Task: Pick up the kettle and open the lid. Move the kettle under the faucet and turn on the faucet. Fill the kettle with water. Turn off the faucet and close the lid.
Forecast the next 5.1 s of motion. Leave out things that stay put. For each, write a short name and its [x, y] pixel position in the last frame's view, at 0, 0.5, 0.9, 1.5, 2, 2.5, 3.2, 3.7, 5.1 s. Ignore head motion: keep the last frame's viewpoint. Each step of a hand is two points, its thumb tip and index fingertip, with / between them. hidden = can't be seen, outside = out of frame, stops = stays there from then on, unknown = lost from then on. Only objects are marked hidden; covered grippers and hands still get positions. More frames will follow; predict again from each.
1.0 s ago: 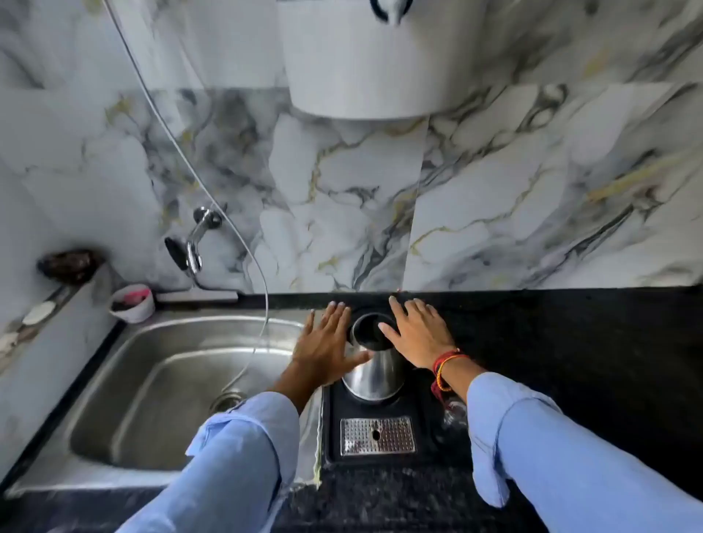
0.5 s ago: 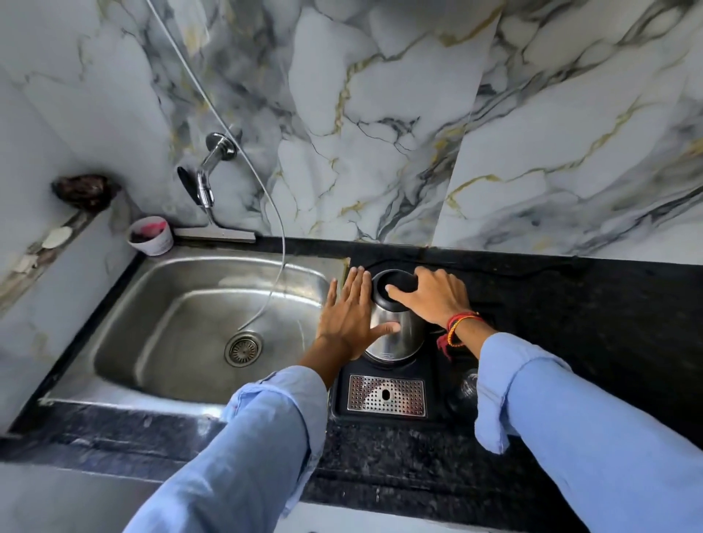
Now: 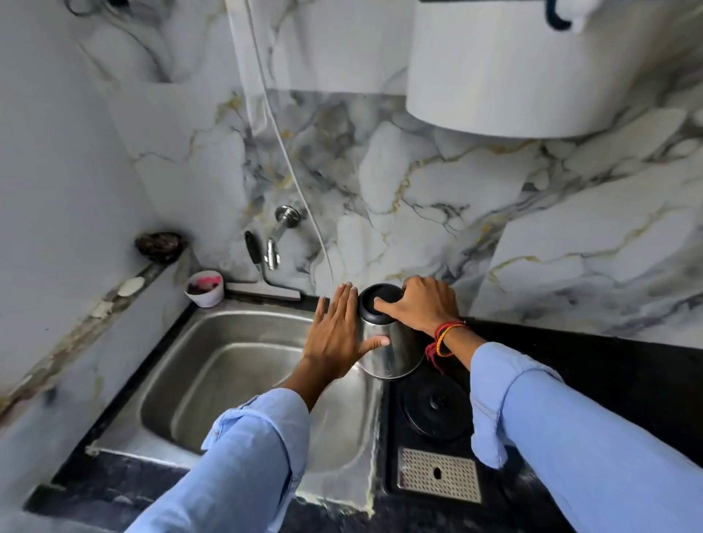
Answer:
steel electric kettle with black hinged lid: [387, 335] [246, 311] [246, 301] [255, 296] [254, 288] [253, 288] [257, 291] [253, 289] [330, 330]
left hand: [387, 340]/[351, 288] [256, 305]/[246, 281] [273, 259]/[263, 268] [271, 262]/[269, 263] [262, 290]/[253, 262] [263, 294]/[253, 263] [263, 295]/[253, 264] [263, 294]/[253, 265] [344, 311]/[324, 275]
right hand: [370, 301]/[403, 304] [279, 261]/[287, 291] [285, 264]/[288, 287] [296, 259]/[297, 284] [291, 251]/[298, 277] [291, 251]/[295, 275] [296, 256]/[296, 277] [290, 252]/[295, 276] [363, 279]/[366, 310]

